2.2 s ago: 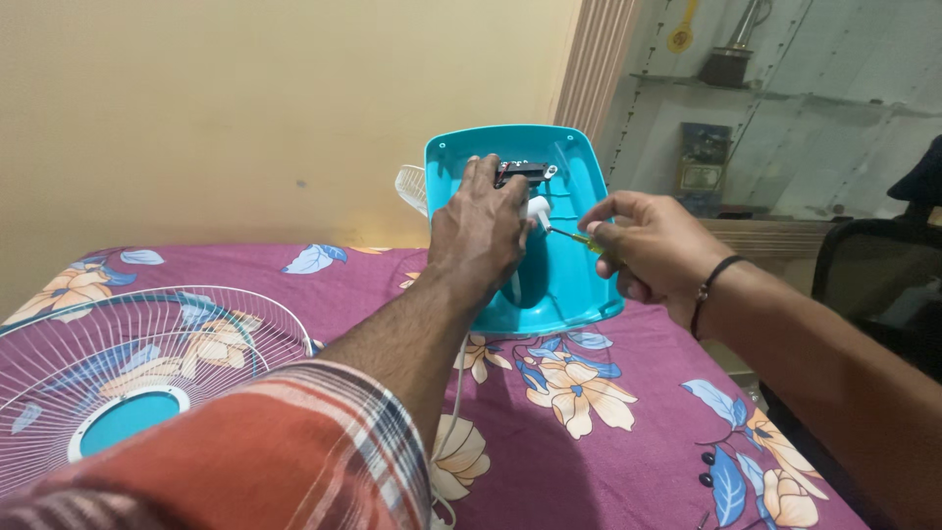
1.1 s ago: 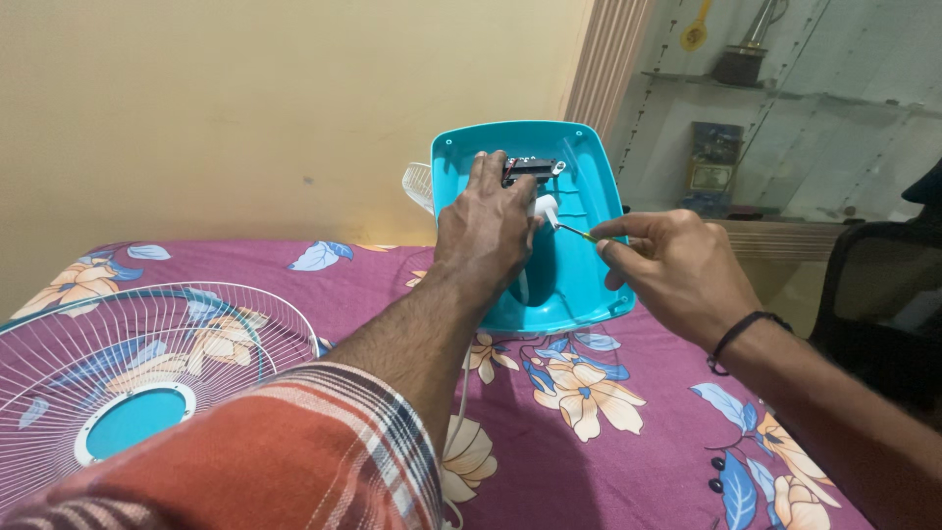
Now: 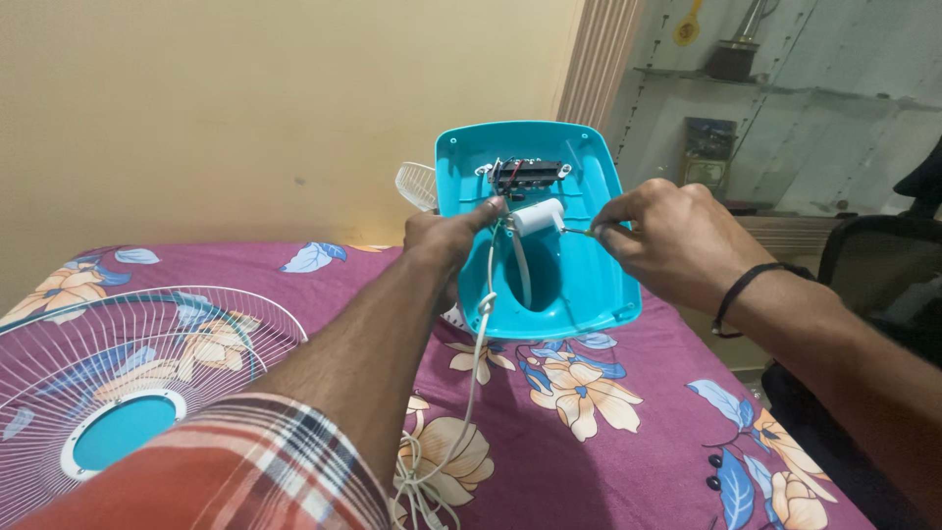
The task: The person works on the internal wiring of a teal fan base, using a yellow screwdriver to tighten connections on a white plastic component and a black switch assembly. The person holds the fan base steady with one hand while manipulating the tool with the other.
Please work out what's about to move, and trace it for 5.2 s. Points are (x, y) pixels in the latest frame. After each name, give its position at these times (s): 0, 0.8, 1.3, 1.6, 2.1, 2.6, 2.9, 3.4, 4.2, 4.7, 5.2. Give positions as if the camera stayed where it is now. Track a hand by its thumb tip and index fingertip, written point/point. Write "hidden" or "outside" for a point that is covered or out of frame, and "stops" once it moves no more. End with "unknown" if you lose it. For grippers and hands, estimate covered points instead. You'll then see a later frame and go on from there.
yellow screwdriver: (598, 233) (618, 256) (632, 246) (624, 255) (618, 257) (616, 250) (609, 240) (617, 258) stops
left hand: (500, 205)/(488, 219) (537, 233)/(454, 220) (534, 230)/(453, 224) (532, 231)/(451, 225) (533, 230)/(451, 223) (533, 229)/(449, 223) (535, 232)/(458, 229) (532, 233)/(489, 242) (533, 234)/(471, 234) (531, 230)/(462, 230) (529, 231)/(469, 234)
right hand: (612, 235)/(606, 236) (631, 243)/(604, 266) (631, 255)/(628, 235) (618, 261)/(618, 253) (617, 263)/(613, 253) (612, 255)/(606, 247) (615, 237)/(609, 237) (629, 247)/(591, 258) (621, 265)/(618, 253) stops

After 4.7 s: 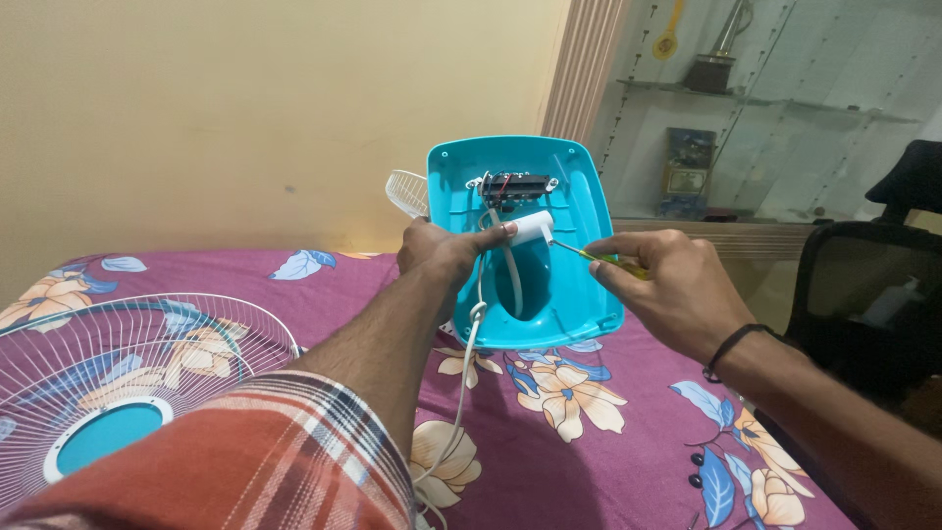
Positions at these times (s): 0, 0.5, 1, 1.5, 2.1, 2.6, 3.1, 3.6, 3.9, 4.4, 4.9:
yellow screwdriver: (601, 261) (600, 260) (595, 259) (585, 245) (594, 270) (605, 251) (596, 267) (594, 259) (586, 257) (605, 297) (612, 296)
teal fan base: (524, 243) (524, 244) (524, 242) (525, 241) (522, 248) (522, 252) (522, 251) (524, 250) (524, 253) (533, 267) (534, 272)
left hand: (514, 235)/(449, 236) (512, 236)/(455, 240) (512, 235)/(461, 239) (512, 235)/(454, 238) (511, 243)/(466, 232) (513, 243)/(453, 228) (513, 242)/(465, 238) (514, 241)/(454, 239) (518, 244)/(462, 242) (530, 259)/(477, 256) (527, 260)/(455, 260)
right hand: (593, 267)/(597, 259) (594, 265)/(598, 259) (590, 263)/(594, 259) (586, 245)/(593, 244) (612, 264)/(576, 270) (611, 252)/(595, 252) (588, 280)/(585, 265) (594, 275)/(583, 263) (591, 258)/(576, 261) (622, 285)/(591, 296) (625, 280)/(614, 299)

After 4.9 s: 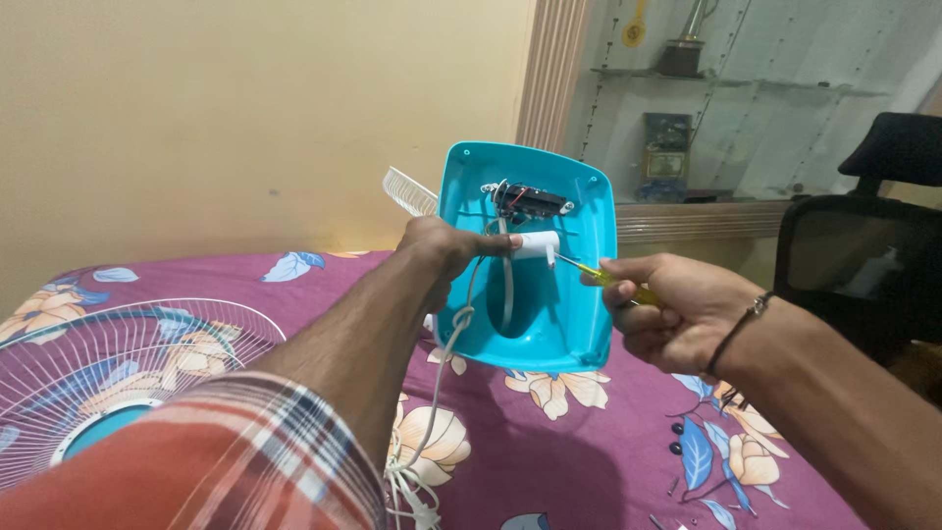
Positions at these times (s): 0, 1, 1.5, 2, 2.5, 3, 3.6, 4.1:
yellow screwdriver: (601, 277) (593, 250) (593, 250) (576, 234) (587, 255) (601, 267) (593, 258) (591, 263)
teal fan base: (525, 258) (516, 238) (516, 239) (514, 244) (513, 240) (515, 240) (508, 235) (508, 234)
left hand: (519, 246)/(449, 250) (505, 221)/(439, 249) (503, 222)/(441, 250) (504, 232)/(441, 242) (502, 229)/(440, 243) (505, 224)/(439, 254) (500, 217)/(431, 244) (498, 217)/(431, 242)
right hand: (612, 261)/(603, 280) (585, 256)/(582, 246) (586, 253)/(586, 245) (576, 227)/(579, 226) (598, 241)/(573, 260) (619, 258)/(598, 276) (591, 269)/(580, 241) (589, 279)/(579, 254)

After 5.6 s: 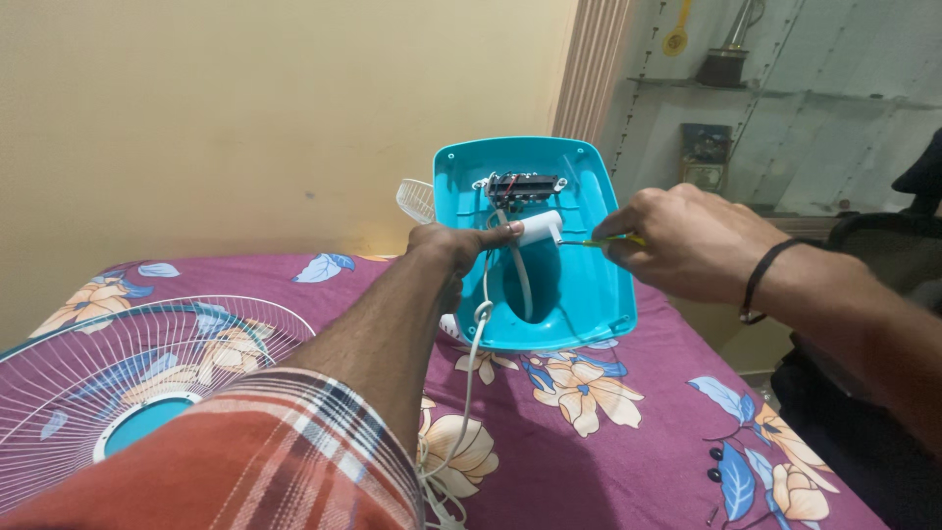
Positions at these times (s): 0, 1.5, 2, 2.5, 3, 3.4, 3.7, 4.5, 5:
yellow screwdriver: (605, 241) (627, 255) (605, 252) (604, 254) (605, 253) (603, 243) (596, 242) (617, 255) (612, 263)
right hand: (614, 255)/(601, 242) (642, 272)/(648, 255) (603, 265)/(606, 252) (604, 266)/(606, 255) (605, 266)/(605, 255) (591, 252)/(599, 244) (589, 242)/(604, 236) (632, 261)/(627, 261) (616, 280)/(605, 253)

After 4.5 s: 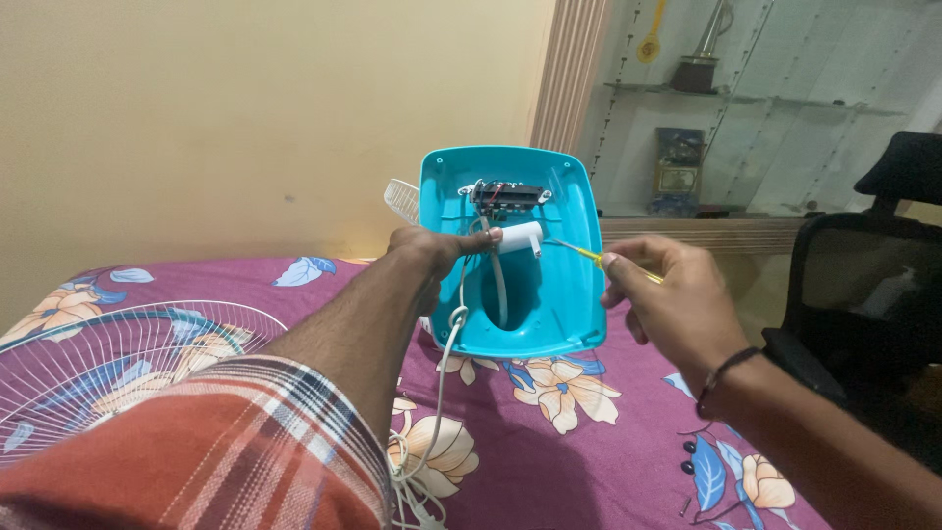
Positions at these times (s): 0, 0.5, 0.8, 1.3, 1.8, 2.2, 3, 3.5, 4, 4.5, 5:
yellow screwdriver: (601, 259) (595, 268) (591, 267) (585, 250) (585, 245) (562, 295) (616, 283) (605, 283) (602, 277) (587, 258) (592, 252)
teal fan base: (511, 252) (512, 253) (512, 250) (515, 250) (522, 251) (526, 261) (527, 263) (519, 262) (515, 261) (519, 261) (523, 259)
left hand: (501, 238)/(438, 255) (501, 236)/(435, 258) (498, 232)/(437, 259) (498, 233)/(433, 259) (506, 235)/(442, 251) (515, 244)/(453, 253) (517, 241)/(426, 203) (515, 252)/(420, 204) (512, 247)/(424, 215) (513, 250)/(452, 226) (511, 253)/(449, 230)
right hand: (615, 266)/(610, 265) (599, 284)/(589, 258) (598, 282)/(587, 261) (582, 259)/(576, 246) (588, 233)/(593, 256) (570, 289)/(548, 302) (618, 289)/(622, 288) (603, 296)/(595, 275) (600, 291)/(592, 270) (580, 259)/(591, 261) (602, 237)/(602, 266)

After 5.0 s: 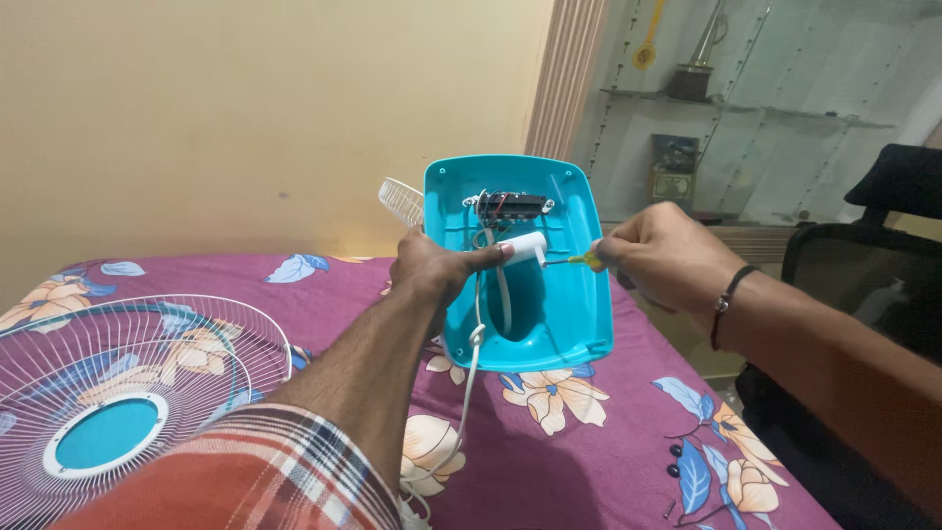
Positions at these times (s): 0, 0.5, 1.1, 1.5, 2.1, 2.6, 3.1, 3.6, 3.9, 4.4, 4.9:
yellow screwdriver: (587, 259) (579, 287) (598, 281) (597, 281) (587, 275) (582, 267) (596, 292) (571, 208) (543, 205) (535, 213) (535, 212)
teal fan base: (518, 264) (512, 267) (509, 267) (512, 264) (514, 267) (514, 268) (512, 276) (527, 282) stops
left hand: (507, 258)/(445, 233) (509, 256)/(443, 244) (505, 251)/(434, 236) (506, 253)/(441, 247) (507, 254)/(439, 240) (505, 256)/(448, 238) (507, 256)/(444, 235) (483, 221)/(458, 237) stops
right hand: (598, 244)/(597, 273) (596, 277)/(568, 297) (598, 294)/(593, 272) (602, 294)/(593, 273) (577, 279)/(581, 265) (589, 259)/(595, 274) (612, 281)/(588, 306) (568, 216)/(562, 192) (546, 218)/(537, 198) (538, 222)/(530, 202) (539, 222)/(526, 204)

